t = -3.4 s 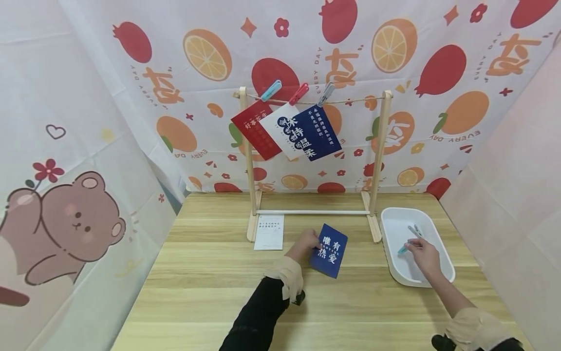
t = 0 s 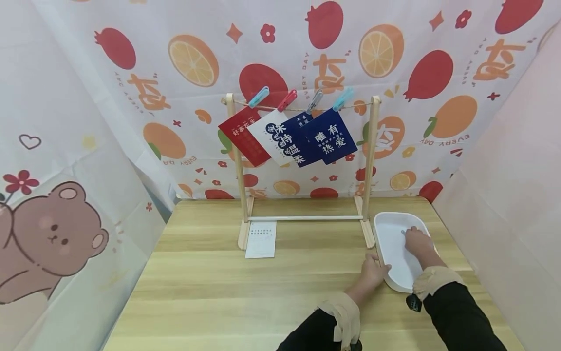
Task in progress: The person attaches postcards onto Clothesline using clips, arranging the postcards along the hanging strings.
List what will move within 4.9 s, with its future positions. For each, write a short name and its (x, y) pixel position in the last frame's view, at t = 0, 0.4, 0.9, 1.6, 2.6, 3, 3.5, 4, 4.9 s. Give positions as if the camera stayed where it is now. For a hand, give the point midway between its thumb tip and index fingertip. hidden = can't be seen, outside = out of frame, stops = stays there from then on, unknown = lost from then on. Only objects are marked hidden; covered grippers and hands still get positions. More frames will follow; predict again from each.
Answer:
white postcard with small text: (261, 240) (261, 240) (261, 240) (261, 240) (286, 244) (294, 245) (298, 257) (328, 208) (355, 140)
gray clip: hidden hidden (422, 256) hidden hidden (402, 247) (399, 249) (404, 217) (376, 86)
right hand: (397, 237) (394, 243) (390, 251) (395, 257) (404, 248) (395, 242) (391, 245) (396, 212) (369, 72)

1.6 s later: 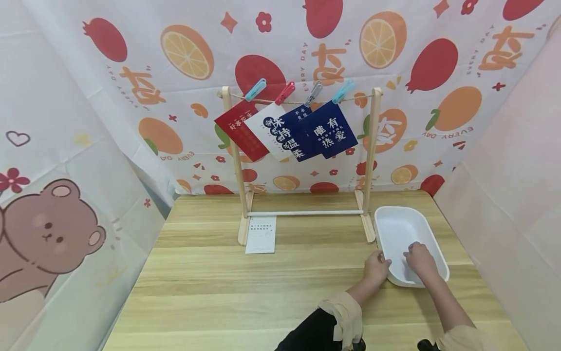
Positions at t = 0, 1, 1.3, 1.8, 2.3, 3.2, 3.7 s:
white postcard with small text: (260, 235) (285, 240) (294, 241) (298, 253) (329, 204) (355, 134) hidden
gray clip: hidden hidden (402, 243) (399, 245) (405, 213) (378, 77) hidden
right hand: (396, 253) (404, 243) (396, 237) (392, 241) (397, 208) (370, 63) unknown

